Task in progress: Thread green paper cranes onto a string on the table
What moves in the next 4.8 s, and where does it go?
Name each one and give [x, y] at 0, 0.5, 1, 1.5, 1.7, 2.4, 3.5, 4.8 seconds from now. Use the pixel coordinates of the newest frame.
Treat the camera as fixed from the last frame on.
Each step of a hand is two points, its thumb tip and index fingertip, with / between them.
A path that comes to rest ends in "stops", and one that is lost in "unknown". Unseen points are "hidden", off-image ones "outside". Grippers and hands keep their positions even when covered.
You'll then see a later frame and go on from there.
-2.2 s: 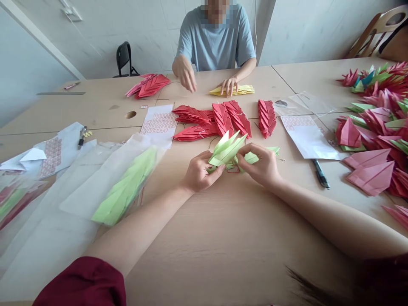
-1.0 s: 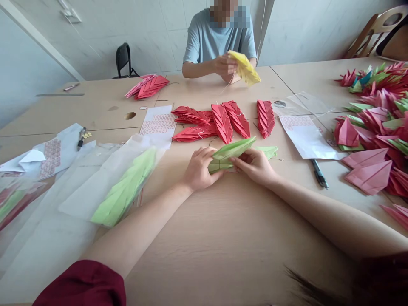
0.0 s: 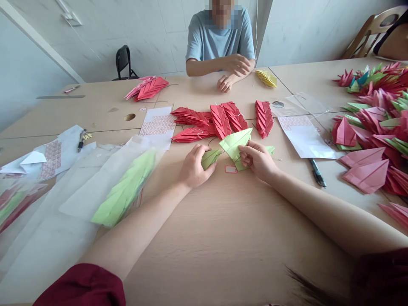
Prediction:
bunch of green paper cranes on a string: [229, 147] [227, 149] [226, 150] [225, 151] [225, 151] [223, 156] stops
left hand: [215, 163]/[212, 154] [219, 165]/[214, 156] [223, 168]/[217, 157] [225, 169]/[217, 156] [226, 170]/[216, 156] [226, 171]/[216, 157] [227, 169]/[217, 155] [205, 155]/[208, 158]
right hand: [239, 147]/[245, 152] [233, 151]/[242, 158] [235, 148]/[239, 158] [235, 149]/[238, 158] [235, 149]/[238, 158] [235, 147]/[235, 157] [229, 163]/[244, 173] [243, 166]/[235, 166]

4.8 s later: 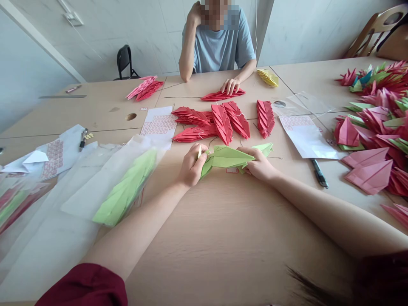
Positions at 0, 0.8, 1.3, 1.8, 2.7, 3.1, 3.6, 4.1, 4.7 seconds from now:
left hand: [206, 154]/[209, 158] [208, 152]/[206, 159] [209, 152]/[207, 158] [211, 156]/[211, 159] [210, 156]/[212, 158] [216, 163]/[216, 153] [208, 158]/[208, 152] [210, 156]/[211, 154] [216, 162]/[217, 159]
right hand: [244, 166]/[236, 166] [233, 162]/[233, 169] [233, 163]/[236, 168] [238, 167]/[233, 166] [238, 164]/[232, 165] [243, 165]/[242, 168] [247, 161]/[253, 161] [248, 164]/[245, 165] [247, 162]/[254, 163]

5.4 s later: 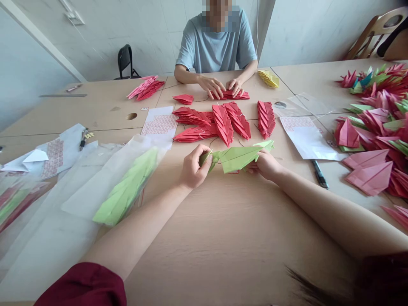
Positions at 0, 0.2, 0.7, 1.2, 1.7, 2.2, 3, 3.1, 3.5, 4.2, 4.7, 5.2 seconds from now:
left hand: [213, 157]/[211, 157] [213, 156]/[212, 158] [214, 159]/[214, 158] [215, 163]/[219, 161] [213, 162]/[216, 160] [217, 162]/[215, 163] [208, 153]/[207, 152] [208, 154]/[208, 153] [209, 156]/[210, 154] [203, 148]/[203, 153] [200, 154]/[214, 171] [217, 155]/[219, 163]
right hand: [249, 162]/[257, 162] [248, 162]/[258, 162] [248, 163]/[250, 165] [243, 154]/[255, 157] [247, 158]/[255, 158] [249, 160]/[254, 160] [237, 156]/[238, 157] [238, 152]/[240, 156] [240, 149]/[243, 154] [251, 164]/[242, 155] [239, 155]/[244, 161] [247, 160]/[249, 158]

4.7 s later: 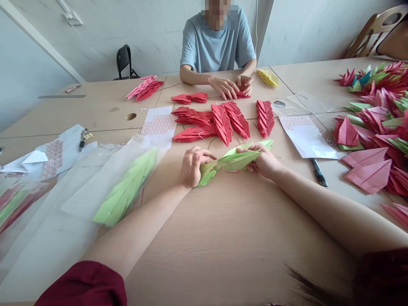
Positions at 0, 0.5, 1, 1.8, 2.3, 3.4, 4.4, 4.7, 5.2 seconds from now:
bunch of green paper cranes on a string: [229, 162] [230, 159] [226, 159] [226, 155] [228, 155] [226, 152] stops
left hand: [199, 153]/[213, 170] [216, 155]/[218, 163] [215, 153]/[215, 159] [228, 173]/[218, 144] [216, 159]/[215, 162] [206, 150]/[203, 154] [211, 154]/[208, 155] [217, 159]/[215, 155] [215, 167]/[218, 156]
right hand: [238, 154]/[243, 160] [246, 159]/[248, 158] [243, 147]/[241, 140] [237, 149]/[247, 154] [241, 143]/[243, 152] [238, 147]/[242, 156] [241, 144]/[246, 157] [242, 142]/[246, 153] [239, 150]/[237, 149]

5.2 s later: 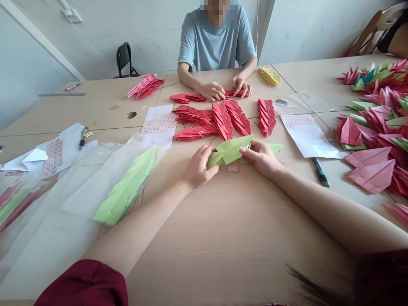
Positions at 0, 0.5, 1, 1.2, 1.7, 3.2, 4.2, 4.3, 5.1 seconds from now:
bunch of green paper cranes on a string: [229, 150] [228, 151] [229, 152] [227, 150] [225, 152] [227, 154] [224, 154] [224, 154] [219, 156]
left hand: [216, 166]/[218, 155] [212, 162]/[219, 157] [215, 162]/[220, 158] [212, 155]/[220, 151] [213, 154]/[218, 154] [217, 165]/[223, 149] [226, 168]/[219, 146] [226, 168]/[219, 145] [219, 164]/[216, 145]
right hand: [240, 149]/[238, 148] [236, 159]/[232, 146] [240, 151]/[237, 144] [243, 150]/[242, 137] [233, 162]/[236, 143] [238, 156]/[234, 153] [243, 148]/[243, 136] [244, 145]/[243, 137] [231, 159]/[229, 149]

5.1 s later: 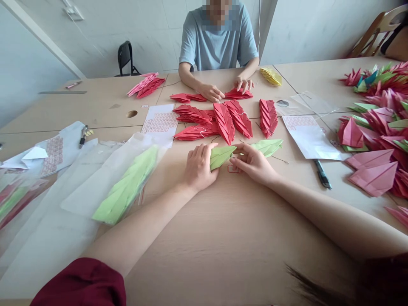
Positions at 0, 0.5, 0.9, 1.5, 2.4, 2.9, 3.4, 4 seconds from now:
bunch of green paper cranes on a string: [220, 156] [216, 153] [218, 156] [222, 159] [221, 147] [222, 151] [226, 160] [226, 162]
left hand: [220, 164]/[217, 145] [224, 161]/[212, 147] [223, 163]/[213, 151] [230, 171]/[220, 150] [212, 146]/[213, 148] [212, 149]/[212, 152] [223, 162]/[223, 163] [225, 165]/[223, 167]
right hand: [232, 159]/[230, 150] [233, 163]/[229, 168] [245, 150]/[239, 151] [244, 147]/[237, 146] [246, 144]/[244, 148] [240, 159]/[240, 147] [226, 171]/[226, 147] [225, 174]/[225, 148]

